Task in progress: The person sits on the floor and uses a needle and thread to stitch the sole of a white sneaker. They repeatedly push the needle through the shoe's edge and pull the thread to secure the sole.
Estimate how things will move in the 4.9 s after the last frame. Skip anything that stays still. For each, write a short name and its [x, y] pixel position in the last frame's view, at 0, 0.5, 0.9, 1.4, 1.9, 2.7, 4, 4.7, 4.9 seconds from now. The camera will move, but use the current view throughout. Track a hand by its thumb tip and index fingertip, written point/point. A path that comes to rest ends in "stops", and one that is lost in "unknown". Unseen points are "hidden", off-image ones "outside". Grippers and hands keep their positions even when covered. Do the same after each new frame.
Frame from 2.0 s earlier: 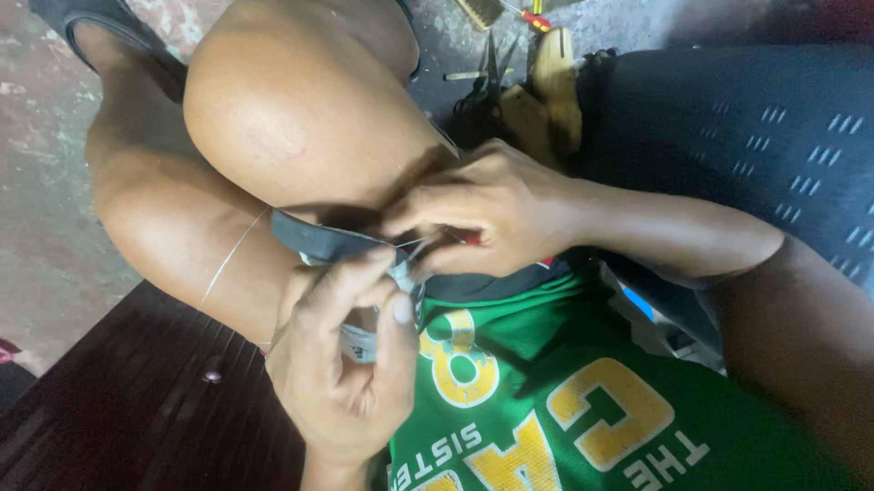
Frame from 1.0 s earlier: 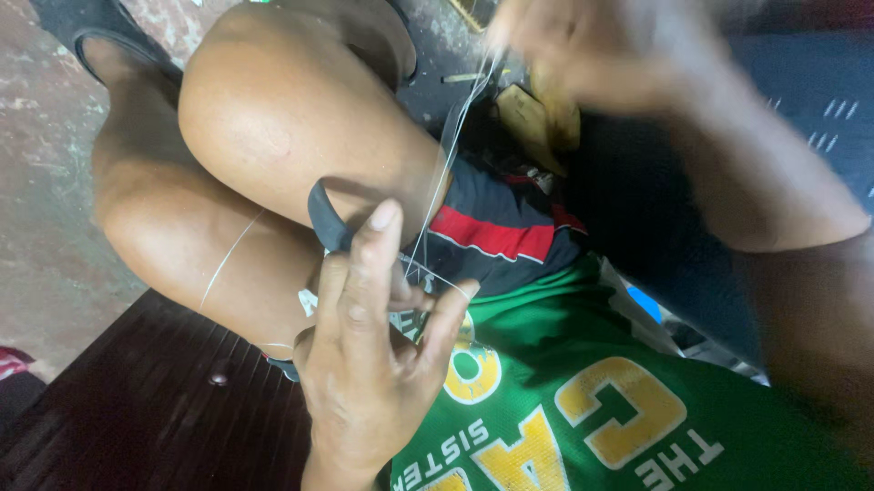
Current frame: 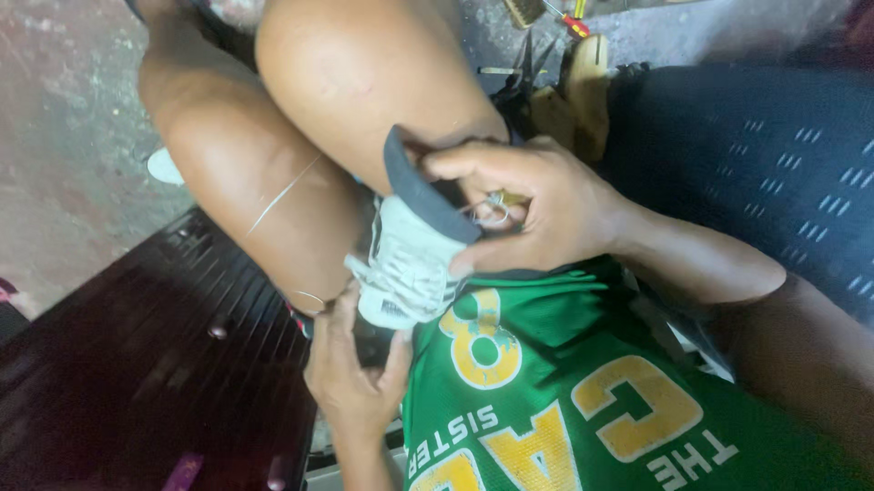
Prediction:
white sneaker with black sole: [417, 252] [413, 241] [421, 235] [398, 240] [392, 247] [406, 277] [393, 290] [400, 271] [409, 283]
stitching awl needle: [498, 200] [495, 171] [505, 172] [476, 184] [457, 198] [451, 109] [412, 256] [432, 227] [447, 215]
white thread: [287, 191] [292, 185] [287, 196] [285, 199] [297, 178] [296, 168] [307, 178] [299, 178] [289, 188]
left hand: [390, 323]/[346, 292] [349, 382]/[356, 414] [362, 379]/[350, 358] [396, 295]/[401, 273] [397, 289]/[367, 264] [424, 313]/[395, 284] [361, 349]/[384, 250] [409, 351]/[396, 264] [464, 364]/[451, 316]
right hand: [468, 262]/[428, 166] [445, 223]/[430, 167] [456, 214]/[440, 148] [454, 246]/[406, 127] [444, 267]/[400, 178] [430, 139]/[462, 176] [460, 266]/[411, 249] [499, 248]/[442, 220] [498, 219]/[448, 204]

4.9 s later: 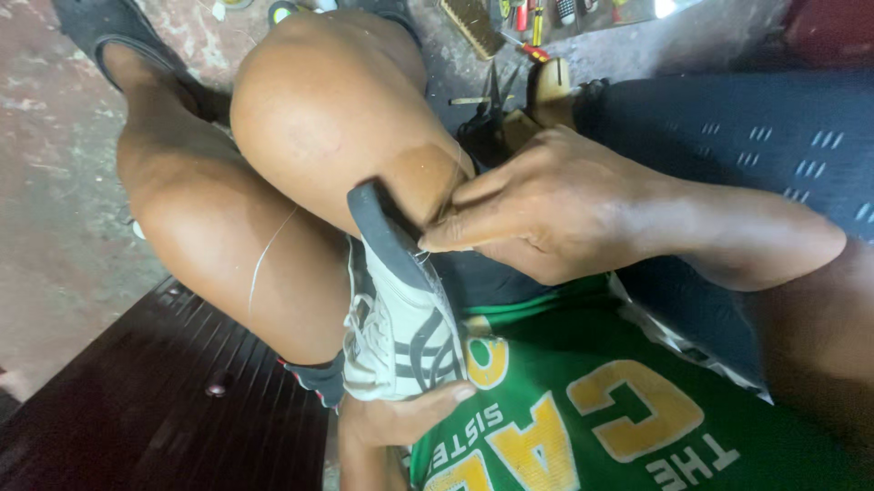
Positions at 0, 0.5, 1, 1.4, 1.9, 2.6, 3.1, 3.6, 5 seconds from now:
white sneaker with black sole: [400, 314] [407, 304] [404, 300] [439, 269] [463, 252] [457, 264] [444, 277] [428, 297] [436, 295]
stitching awl needle: [426, 252] [415, 232] hidden hidden hidden hidden hidden hidden [484, 241]
white thread: [269, 245] [261, 249] [261, 256] [288, 251] [372, 366] [387, 355] [296, 238] [276, 256] [243, 261]
left hand: [463, 389]/[445, 343] [472, 355]/[459, 345] [456, 359]/[452, 344] [261, 392]/[267, 393] [353, 390]/[341, 387] [385, 357]/[371, 357] [413, 368]/[413, 361] [411, 408]/[406, 403] [445, 349]/[443, 321]
right hand: [476, 251]/[426, 242] [485, 235]/[416, 226] [447, 239]/[428, 224] [519, 217]/[500, 214] [544, 196]/[523, 189] [544, 203]/[530, 201] [523, 245]/[490, 247] [511, 239]/[491, 242] [538, 241]/[498, 236]

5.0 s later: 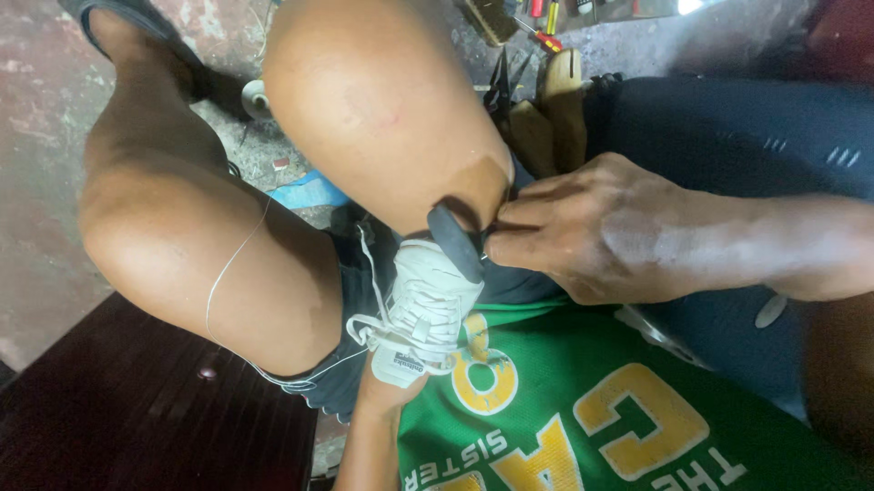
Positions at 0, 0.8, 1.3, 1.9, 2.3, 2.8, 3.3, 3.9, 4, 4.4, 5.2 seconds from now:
white sneaker with black sole: [430, 297] [414, 295] [409, 307] [402, 315] [393, 284] [395, 275] [389, 274] [418, 302] [433, 285] [427, 293] [412, 295]
stitching awl needle: [488, 255] hidden hidden [497, 123] [496, 155] [493, 204] [554, 214] hidden hidden hidden [499, 228]
white thread: [232, 256] [236, 241] [251, 238] [477, 215] [460, 239] [451, 250] [490, 256] [482, 145] [520, 151] [460, 278] [268, 250]
left hand: [438, 353]/[436, 324] [436, 343]/[427, 308] [422, 351]/[410, 319] [393, 386]/[401, 353] [447, 313]/[423, 299] [412, 294]/[383, 271] [422, 303]/[411, 244] [470, 305]/[378, 222] [483, 293]/[400, 215] [468, 301]/[418, 230] [366, 376]/[363, 397]
right hand: [542, 257]/[502, 251] [484, 275]/[482, 259] [500, 267]/[476, 245] [494, 202]/[535, 162] [506, 261]/[543, 213] [494, 316]/[433, 236] [521, 265]/[516, 259] [532, 91]/[529, 62] [581, 78]/[574, 35] [491, 266]/[443, 223] [455, 280]/[428, 208]

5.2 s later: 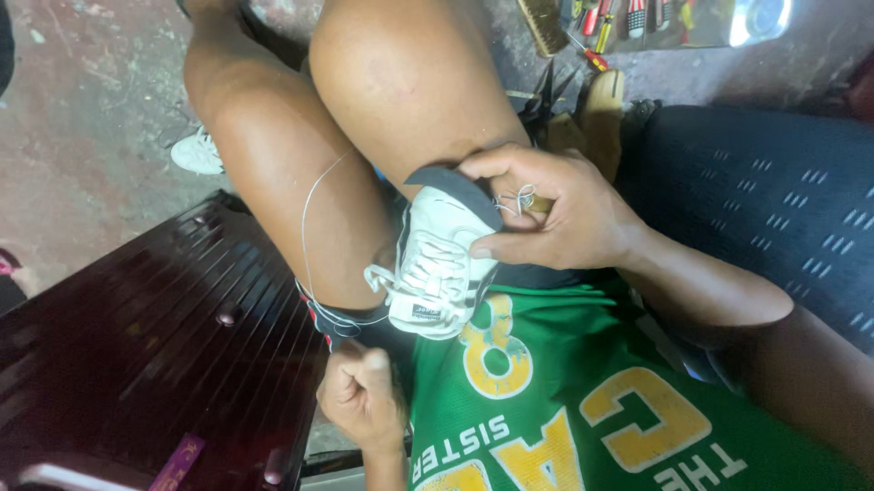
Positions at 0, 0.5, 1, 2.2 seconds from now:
white thread: [309, 198] [311, 196] [318, 196] [363, 314]
left hand: [378, 340]/[372, 361] [376, 348]/[371, 345] [390, 322]/[376, 321] [434, 319]/[428, 299]

